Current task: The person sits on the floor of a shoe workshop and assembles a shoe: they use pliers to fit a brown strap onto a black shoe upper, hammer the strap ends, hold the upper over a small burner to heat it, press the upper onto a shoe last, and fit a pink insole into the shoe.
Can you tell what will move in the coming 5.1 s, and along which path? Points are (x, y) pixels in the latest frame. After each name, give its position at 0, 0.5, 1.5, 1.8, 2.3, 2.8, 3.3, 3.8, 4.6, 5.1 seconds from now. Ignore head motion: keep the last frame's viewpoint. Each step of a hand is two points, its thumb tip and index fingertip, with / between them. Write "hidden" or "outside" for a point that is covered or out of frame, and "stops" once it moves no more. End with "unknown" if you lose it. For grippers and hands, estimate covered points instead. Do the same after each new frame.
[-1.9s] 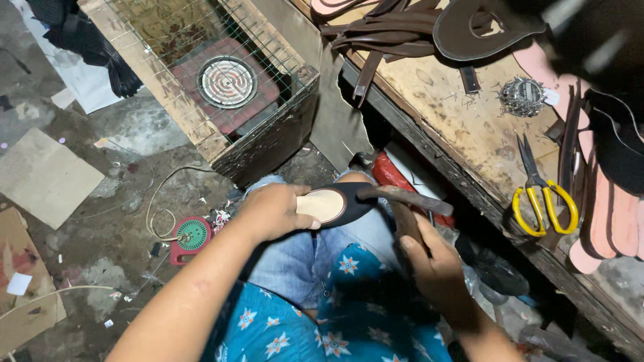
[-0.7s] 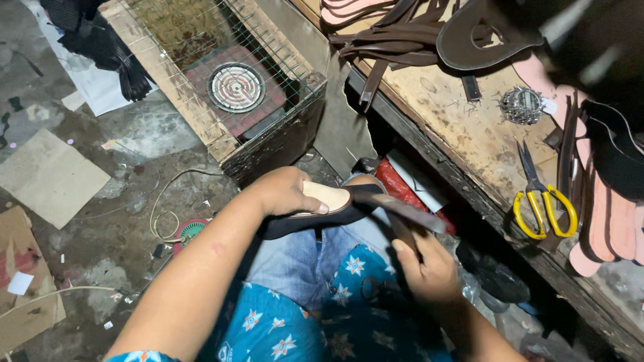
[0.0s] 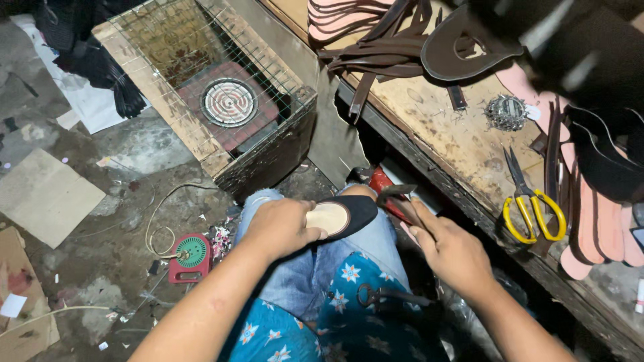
black shoe on a wooden last: (322, 219) (322, 221) (315, 215) (312, 211) (319, 222) (316, 218) (319, 232) (323, 242) (329, 238) (324, 237)
wooden-handled cobbler's hammer: (408, 212) (399, 209) (389, 234) (385, 234) (402, 219) (388, 226) (395, 227) (421, 231) (391, 245) (382, 252)
left hand: (321, 237)/(312, 214) (323, 238)/(312, 212) (316, 220)/(300, 208) (316, 207)/(302, 201) (310, 252)/(316, 194) (308, 244)/(317, 193) (322, 263)/(309, 205) (336, 264)/(317, 228) (341, 261)/(327, 227) (335, 258)/(321, 228)
right hand: (411, 232)/(415, 200) (405, 228)/(407, 196) (389, 251)/(396, 249) (379, 247)/(380, 226) (406, 237)/(411, 207) (388, 243)/(391, 219) (389, 250)/(391, 231) (422, 254)/(429, 227) (397, 269)/(405, 252) (384, 269)/(385, 244)

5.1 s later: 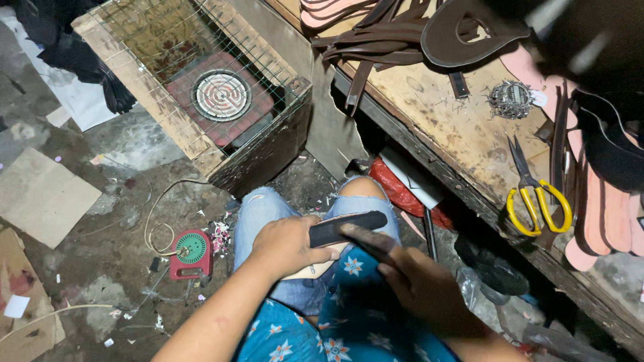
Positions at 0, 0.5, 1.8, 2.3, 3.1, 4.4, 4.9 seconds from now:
black shoe on a wooden last: (322, 237) (319, 243) (273, 248) (219, 245) (179, 243) (168, 224) (285, 251)
wooden-handled cobbler's hammer: (382, 253) (396, 265) (383, 234) (323, 225) (485, 160) stops
gray-handled pliers: (385, 294) (385, 294) (385, 294) (385, 294) (385, 294) (387, 227) (414, 253)
left hand: (334, 260)/(319, 228) (320, 265)/(312, 232) (290, 250)/(285, 214) (207, 248)/(201, 216) (155, 227)/(97, 203) (109, 193)/(112, 177) (250, 205)/(268, 205)
right hand: (385, 270)/(385, 244) (391, 278)/(400, 264) (385, 264)/(383, 226) (324, 254)/(315, 224) (435, 205)/(443, 188) (399, 229)/(400, 217) (407, 281)/(411, 257)

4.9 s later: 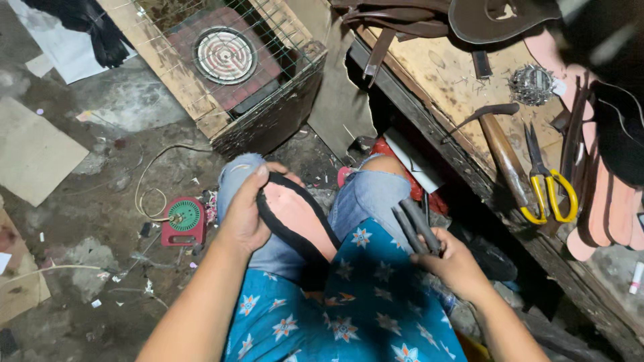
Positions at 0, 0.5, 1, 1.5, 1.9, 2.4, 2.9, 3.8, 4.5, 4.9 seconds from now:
black shoe on a wooden last: (298, 221) (308, 221) (311, 216) (313, 213) (310, 213) (309, 214) (313, 209) (301, 215) (307, 215) (290, 209)
gray-handled pliers: (421, 233) (330, 199) (323, 187) (316, 178) (321, 182) (332, 195) (328, 178) (333, 195) (365, 159) (478, 74)
left hand: (264, 171)/(282, 172) (261, 160)/(287, 170) (257, 154)/(282, 166) (264, 149)/(288, 166) (268, 144)/(289, 157) (272, 149)/(292, 160) (276, 146)/(298, 161) (271, 148)/(295, 159) (294, 173)/(315, 173) (269, 179)/(274, 165)
right hand: (413, 259)/(417, 236) (330, 215)/(332, 203) (322, 201)/(329, 193) (327, 180)/(325, 165) (320, 189)/(320, 183) (325, 207)/(334, 208) (330, 184)/(341, 174) (324, 213)/(335, 223) (359, 172)/(368, 153) (473, 86)/(500, 68)

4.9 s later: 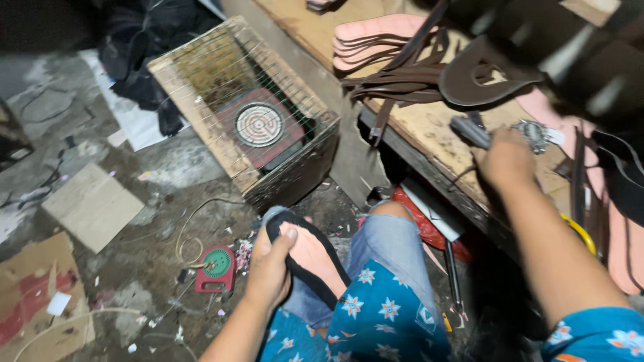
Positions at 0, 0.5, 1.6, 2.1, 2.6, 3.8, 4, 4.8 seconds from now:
black shoe on a wooden last: (310, 258) (277, 274) (280, 269) (289, 244) stops
brown leather strap: (579, 176) (579, 176) (573, 141) (326, 197) (204, 180) (215, 124) (220, 122) (144, 217)
left hand: (288, 231)/(293, 219) (222, 209)/(248, 196) (260, 209)/(246, 197) (313, 192)/(333, 186) (208, 151)/(209, 148) (209, 106)/(214, 105) (210, 109)/(220, 107) (128, 212)/(139, 208)
right hand: (467, 147)/(490, 130) (334, 254)/(317, 251) (573, 158)/(591, 153) (340, 214)/(337, 190) (422, 205)/(431, 195) (433, 213)/(443, 210) (431, 212)/(441, 209) (399, 204)/(403, 194)

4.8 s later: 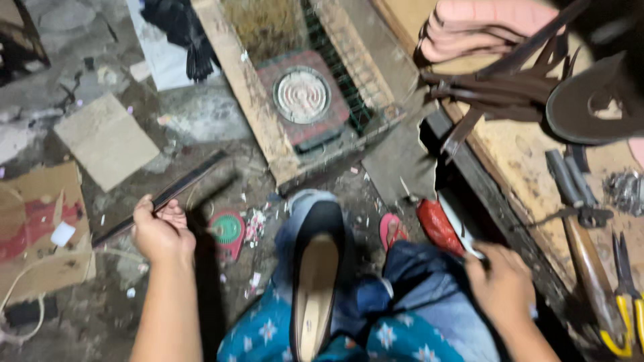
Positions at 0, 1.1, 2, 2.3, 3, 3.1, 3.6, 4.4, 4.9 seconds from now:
black shoe on a wooden last: (317, 280) (323, 292) (377, 327) (400, 352) (386, 284) (385, 283) (382, 278) (387, 279) (388, 281)
brown leather strap: (161, 199) (322, 291) (385, 345) outside (401, 285) (399, 282) (398, 276) (395, 283) (396, 287)
left hand: (144, 192)/(158, 188) (289, 295)/(300, 286) (352, 349)/(383, 332) outside/(387, 318) (393, 333)/(406, 266) (392, 331)/(403, 269) (393, 322)/(398, 274) (397, 320)/(395, 305) (392, 310)/(391, 303)
right hand: (462, 253)/(468, 242) (351, 312)/(338, 315) (392, 335)/(380, 313) (411, 345)/(398, 312) (414, 287)/(411, 277) (411, 286)/(407, 277) (413, 284)/(406, 275) (399, 284)/(405, 276) (404, 286)/(406, 277)

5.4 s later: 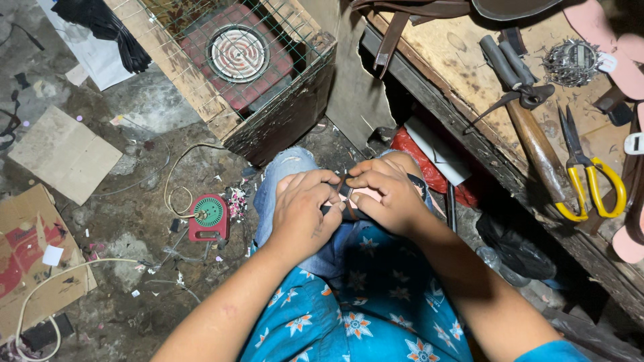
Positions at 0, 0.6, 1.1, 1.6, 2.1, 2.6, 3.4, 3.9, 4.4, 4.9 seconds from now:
black shoe on a wooden last: (348, 199) (352, 199) (356, 197) (348, 196) (350, 196) (349, 187) (363, 187) (359, 209) (335, 176) (320, 200)
wooden-handled cobbler's hammer: (535, 144) (535, 144) (533, 133) (432, 220) (459, 221) (389, 216) (516, 138) (555, 135) stops
brown leather strap: (345, 198) (347, 199) (348, 197) (348, 196) (345, 195) (344, 189) (356, 201) (365, 210) (329, 170) (321, 206)
left hand: (339, 209)/(335, 205) (341, 214)/(341, 194) (336, 202)/(334, 196) (334, 200)/(333, 193) (347, 224)/(328, 176) (348, 214)/(327, 167) (358, 215)/(360, 163) (336, 202)/(379, 207) (305, 168)/(338, 160) (310, 162)/(324, 139)
right hand: (356, 200)/(354, 184) (357, 211)/(354, 187) (529, 152)/(553, 130) (429, 238)/(430, 201) (420, 238)/(417, 216) (411, 231)/(416, 199) (507, 175)/(530, 139) (484, 169)/(495, 153) (369, 258)/(373, 192) (377, 250)/(370, 220)

